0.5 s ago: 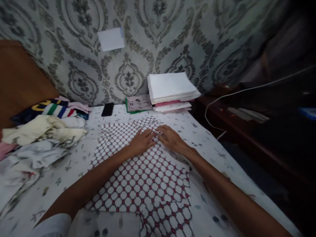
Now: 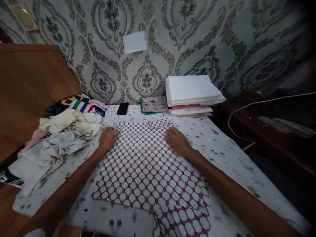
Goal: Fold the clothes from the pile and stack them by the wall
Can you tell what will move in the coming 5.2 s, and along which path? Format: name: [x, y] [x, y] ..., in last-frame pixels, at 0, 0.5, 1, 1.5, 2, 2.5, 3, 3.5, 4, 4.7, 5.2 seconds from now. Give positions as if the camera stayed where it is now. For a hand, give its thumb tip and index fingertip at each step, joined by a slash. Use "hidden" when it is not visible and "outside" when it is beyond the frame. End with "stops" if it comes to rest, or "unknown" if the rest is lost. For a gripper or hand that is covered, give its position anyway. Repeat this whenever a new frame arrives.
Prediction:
white shirt with red lattice pattern: [148, 165] [143, 163] [141, 163] [142, 161] [137, 162] [143, 166] [144, 164] [144, 163] [143, 163] [145, 164] [142, 149]
left hand: [118, 131]/[115, 130] [117, 127]/[117, 127] [115, 139]/[113, 134] [104, 180]/[109, 157] [99, 192]/[106, 184] [172, 172]/[176, 164] [178, 177]/[181, 161] [187, 192]/[192, 173] [188, 197]/[197, 186] [151, 197]/[162, 187] [112, 176]/[122, 160]
right hand: [166, 136]/[165, 133] [125, 135]/[123, 131] [119, 129]/[118, 124] [105, 178]/[104, 165] [160, 199]/[157, 181] [207, 210]/[217, 202] [206, 176]/[211, 182] outside/[191, 231] outside outside/[197, 221] [171, 144]/[172, 146]

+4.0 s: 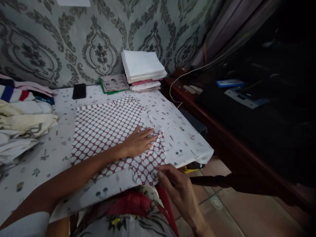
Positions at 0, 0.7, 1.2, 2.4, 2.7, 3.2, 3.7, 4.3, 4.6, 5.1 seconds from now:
white shirt with red lattice pattern: [116, 136] [118, 135] [113, 126] [118, 122] [115, 122] [119, 123] [118, 123] [113, 122] [115, 122] [114, 126]
left hand: [152, 145]/[157, 137] [128, 156]/[135, 147] [88, 157]/[95, 141] [94, 131]/[93, 126] [140, 117]/[134, 114] [125, 110]/[124, 110] [132, 121]/[126, 104] [133, 124]/[133, 117] [120, 125]/[120, 116] [86, 107]/[87, 106]
right hand: [158, 172]/[155, 175] [165, 157]/[159, 153] [137, 115]/[137, 116] [152, 117]/[155, 126] [156, 132]/[152, 125] [156, 121]/[156, 125] [155, 124]/[158, 127] [136, 117]/[131, 115] [133, 118]/[130, 116] [132, 98]/[129, 100]

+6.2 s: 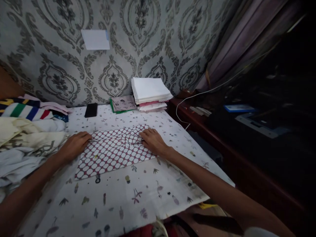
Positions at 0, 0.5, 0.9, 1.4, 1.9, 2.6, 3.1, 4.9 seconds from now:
left hand: [89, 140]/[92, 140] [135, 141]/[135, 137] [136, 145]/[140, 145] [88, 142]/[92, 141] [87, 147]/[90, 147] [106, 141]/[108, 134] [106, 141]/[108, 134] [99, 156]/[92, 154]
right hand: [144, 140]/[140, 136] [146, 138]/[142, 135] [154, 136]/[148, 136] [136, 146]/[130, 143] [133, 146]/[130, 144] [146, 130]/[143, 125] [128, 153]/[128, 141] [168, 150]/[166, 146]

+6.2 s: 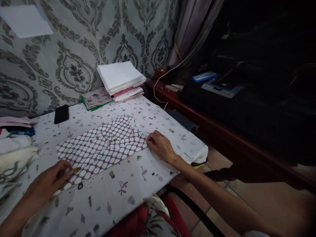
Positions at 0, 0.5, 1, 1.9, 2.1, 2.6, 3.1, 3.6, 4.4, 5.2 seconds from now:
white shirt with red lattice pattern: [101, 148] [101, 150] [102, 150] [96, 154] [96, 154] [97, 153] [104, 150] [106, 152] [105, 150] [102, 149]
left hand: [74, 169]/[70, 170] [69, 174]/[65, 170] [68, 175]/[66, 169] [58, 154]/[64, 153] [55, 155]/[61, 154] [59, 160]/[63, 161] [116, 148]/[115, 141] [110, 124]/[111, 125] [115, 130]/[117, 131] [125, 160]/[129, 144]
right hand: [148, 141]/[147, 142] [149, 140]/[149, 138] [150, 143]/[148, 143] [130, 135]/[124, 135] [132, 137]/[127, 137] [133, 139]/[129, 138] [127, 120]/[124, 121] [112, 133]/[111, 122] [121, 129]/[119, 133] [131, 109]/[125, 109]

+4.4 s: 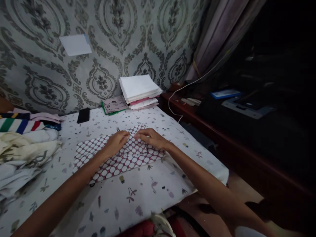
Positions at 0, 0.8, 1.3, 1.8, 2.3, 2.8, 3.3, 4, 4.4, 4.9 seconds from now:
white shirt with red lattice pattern: [118, 153] [116, 152] [113, 153] [117, 153] [118, 152] [127, 150] [130, 148] stops
left hand: [130, 136]/[131, 137] [136, 166]/[140, 151] [121, 167]/[126, 157] [82, 145]/[79, 145] [79, 142]/[78, 140] [123, 126]/[122, 126] [121, 129]/[123, 128] [126, 128]/[124, 131] [123, 142]/[123, 133] [109, 139]/[112, 136]
right hand: [136, 135]/[133, 139] [147, 118]/[141, 117] [134, 146]/[133, 139] [69, 198]/[71, 187] [76, 181]/[74, 178] [127, 165]/[128, 163] [126, 162]/[133, 160] [136, 157]/[133, 155] [137, 156]/[135, 146] [119, 141]/[119, 136]

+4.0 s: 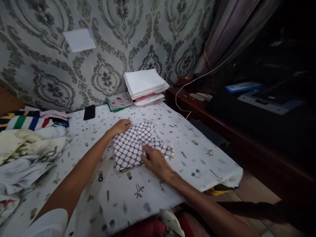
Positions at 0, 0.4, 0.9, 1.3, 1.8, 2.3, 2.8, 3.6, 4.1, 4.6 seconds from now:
white shirt with red lattice pattern: [137, 145] [138, 145] [136, 145] [138, 146] [136, 144] [134, 145] [134, 146] [136, 145] [154, 141] [153, 138]
left hand: [132, 125]/[130, 128] [130, 140]/[129, 130] [116, 136]/[118, 133] [117, 131]/[115, 131] [115, 130]/[115, 130] [113, 179]/[122, 173] [111, 181]/[118, 173] [118, 144]/[114, 146] [148, 124]/[146, 123] [158, 138]/[151, 128]
right hand: [143, 155]/[140, 152] [144, 154]/[142, 143] [125, 138]/[125, 133] [122, 143]/[126, 132] stops

